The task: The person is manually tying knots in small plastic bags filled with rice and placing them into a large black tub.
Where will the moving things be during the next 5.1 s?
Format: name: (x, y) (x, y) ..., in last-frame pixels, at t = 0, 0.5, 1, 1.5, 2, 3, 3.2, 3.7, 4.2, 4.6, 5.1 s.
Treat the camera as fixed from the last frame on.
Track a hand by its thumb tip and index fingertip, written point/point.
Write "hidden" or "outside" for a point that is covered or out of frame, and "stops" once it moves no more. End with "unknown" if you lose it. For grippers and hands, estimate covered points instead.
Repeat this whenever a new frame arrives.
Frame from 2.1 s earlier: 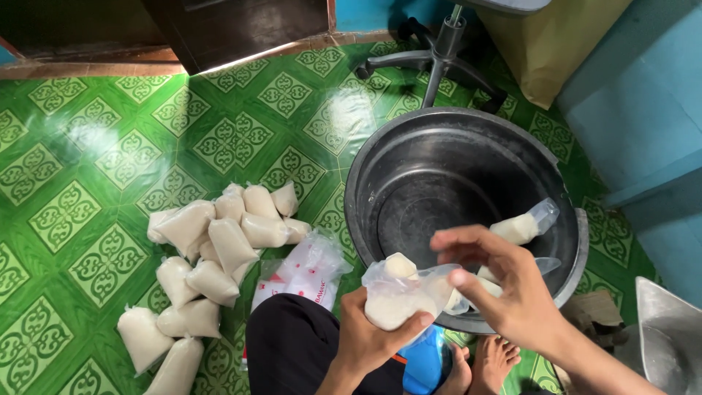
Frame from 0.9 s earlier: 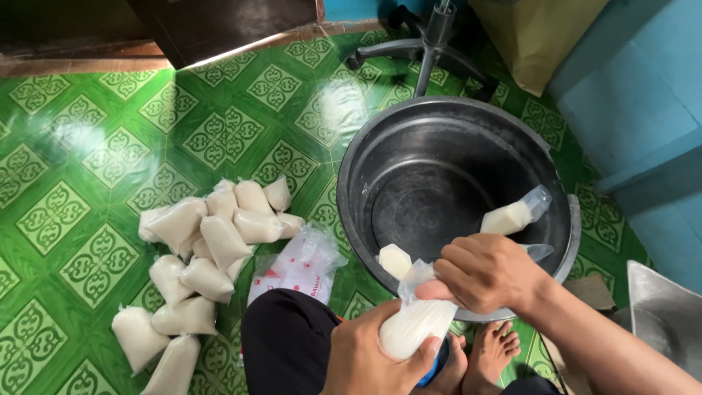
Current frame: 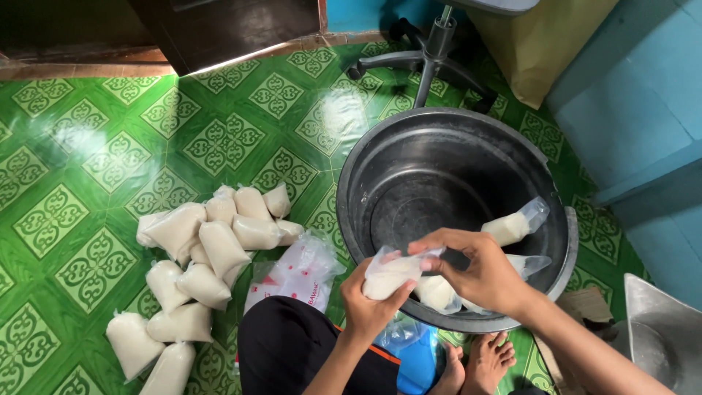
left hand: (413, 284)/(395, 257) (388, 289)/(377, 243) (384, 280)/(374, 250) (397, 278)/(384, 256) (370, 270)/(362, 272) (371, 282)/(378, 279) (367, 281)/(375, 279) (381, 264)/(379, 264) (379, 264)/(375, 266) (382, 258)/(378, 268) (385, 261)/(377, 267)
right hand: (433, 271)/(414, 252) (430, 267)/(415, 260) (432, 266)/(416, 258) (419, 268)/(412, 266) (425, 263)/(415, 260) (409, 273)/(414, 274) (414, 273)/(421, 258) (400, 271)/(413, 264) (403, 276)/(417, 267) (413, 266)/(418, 256) (411, 266)/(414, 262)

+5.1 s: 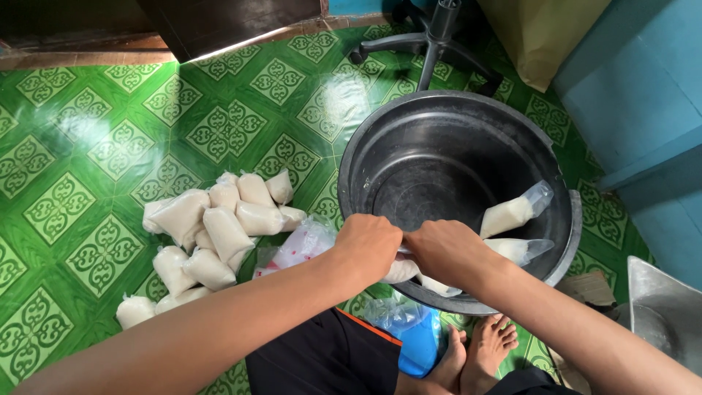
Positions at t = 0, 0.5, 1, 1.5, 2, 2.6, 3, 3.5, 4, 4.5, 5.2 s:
small plastic bag of rice: (401, 270) (402, 277) (411, 286) (405, 266) (395, 269) (410, 286) (410, 272) (401, 269) (396, 270) (446, 197) (655, 246)
left hand: (386, 248)/(378, 254) (379, 254)/(369, 268) (378, 265)/(384, 278) (377, 249)/(372, 260) (387, 252)/(363, 267) (405, 255)/(389, 282) (400, 245)/(405, 272) (390, 249)/(400, 276) (388, 256)/(393, 282) (433, 185)/(425, 210) (620, 235)/(605, 227)
right hand: (412, 253)/(415, 249) (414, 258)/(418, 262) (429, 267)/(436, 274) (433, 247)/(433, 245) (422, 254)/(435, 269) (418, 267)/(457, 266) (417, 255)/(448, 261) (409, 248)/(434, 270) (406, 251)/(420, 274) (458, 206)/(450, 218) (543, 278)/(550, 268)

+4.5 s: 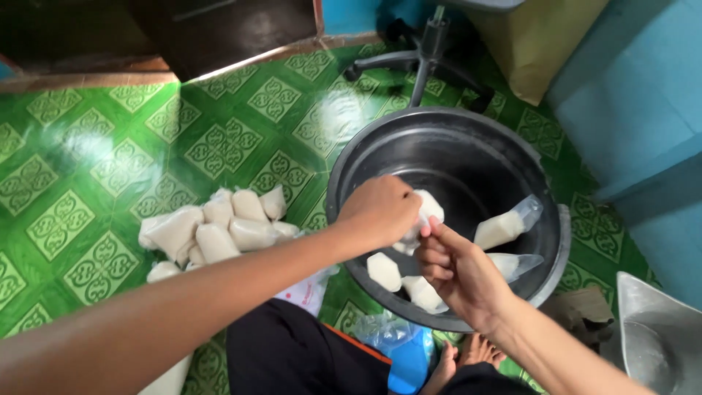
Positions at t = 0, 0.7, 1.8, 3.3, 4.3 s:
small plastic bag of rice: (423, 213) (616, 262) (408, 282) (448, 173) (366, 258)
left hand: (409, 202)/(404, 226) (582, 251)/(569, 243) (381, 268)/(359, 270) (469, 235)/(455, 236) (347, 252)/(347, 257)
right hand: (436, 222)/(428, 234) (512, 294)/(518, 284) (440, 255)/(416, 239) (447, 259)/(444, 271) (388, 243)/(395, 243)

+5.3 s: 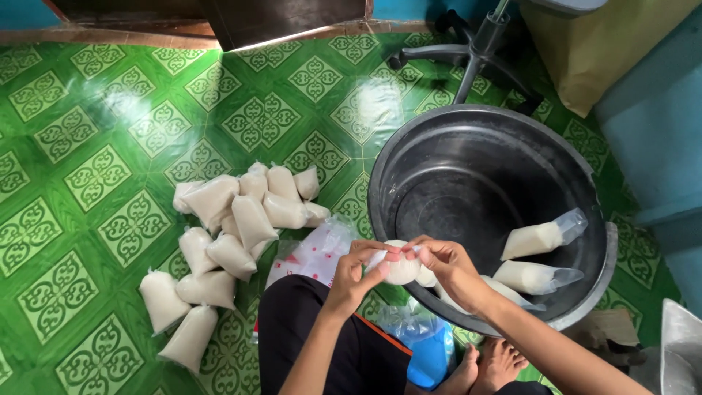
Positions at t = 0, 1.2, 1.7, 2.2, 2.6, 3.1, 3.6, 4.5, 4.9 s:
left hand: (391, 265)/(398, 258) (399, 256)/(397, 250) (403, 249)/(400, 250) (406, 266)/(405, 258) (417, 261)/(407, 253) (386, 254)/(375, 264) (415, 265)/(396, 260) (395, 273)/(379, 279) (408, 275)/(404, 255)
right hand: (412, 247)/(407, 262) (405, 261)/(403, 245) (421, 254)/(410, 256) (419, 266)/(422, 263) (417, 259)/(419, 264) (434, 256)/(429, 258) (428, 261)/(419, 258) (436, 261)/(428, 259) (429, 256)/(432, 256)

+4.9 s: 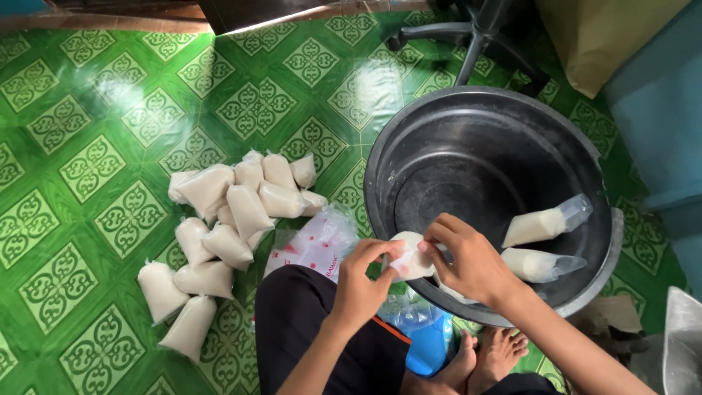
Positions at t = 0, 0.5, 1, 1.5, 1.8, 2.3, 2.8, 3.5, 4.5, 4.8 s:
left hand: (404, 269)/(400, 249) (384, 252)/(403, 264) (409, 255)/(409, 260) (411, 250)/(407, 251) (416, 253)/(398, 248) (409, 251)/(408, 235) (405, 250)/(396, 215) (405, 255)/(401, 228) (415, 251)/(409, 252) (411, 242)/(403, 250)
right hand: (426, 249)/(429, 250) (422, 242)/(422, 245) (420, 247)/(429, 257) (405, 256)/(413, 252) (410, 247)/(411, 239) (405, 253)/(403, 242) (413, 245)/(408, 248) (427, 252)/(419, 254) (422, 259)/(424, 258) (421, 248)/(419, 252)

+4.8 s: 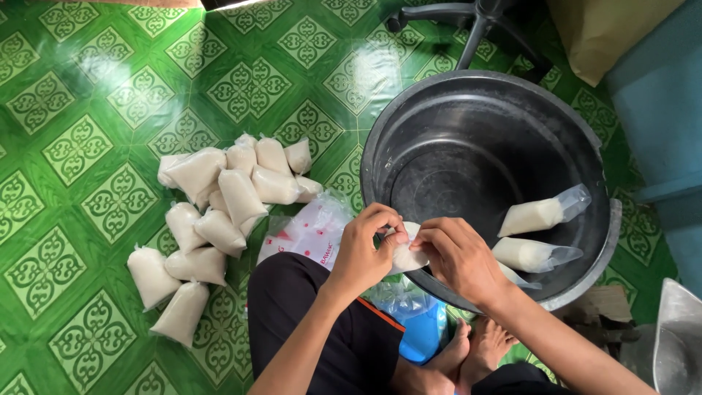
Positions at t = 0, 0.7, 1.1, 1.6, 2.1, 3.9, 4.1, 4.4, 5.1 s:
small plastic bag of rice: (407, 249) (403, 246) (405, 248) (405, 244) (478, 217) (196, 246) (216, 229) (214, 218) (214, 218)
left hand: (409, 231)/(400, 239) (409, 235)/(389, 233) (404, 227)/(391, 236) (400, 230)/(384, 231) (339, 268)/(334, 239) (214, 255)/(180, 257) (244, 245)/(205, 228) (255, 240)/(229, 223) (371, 291)/(361, 289)
right hand: (419, 237)/(417, 241) (416, 248)/(418, 245) (417, 243)/(413, 246) (386, 282)/(412, 215) (487, 198)/(437, 195) (545, 217)/(530, 215) (549, 222)/(535, 220) (503, 262)/(491, 256) (431, 249)/(438, 245)

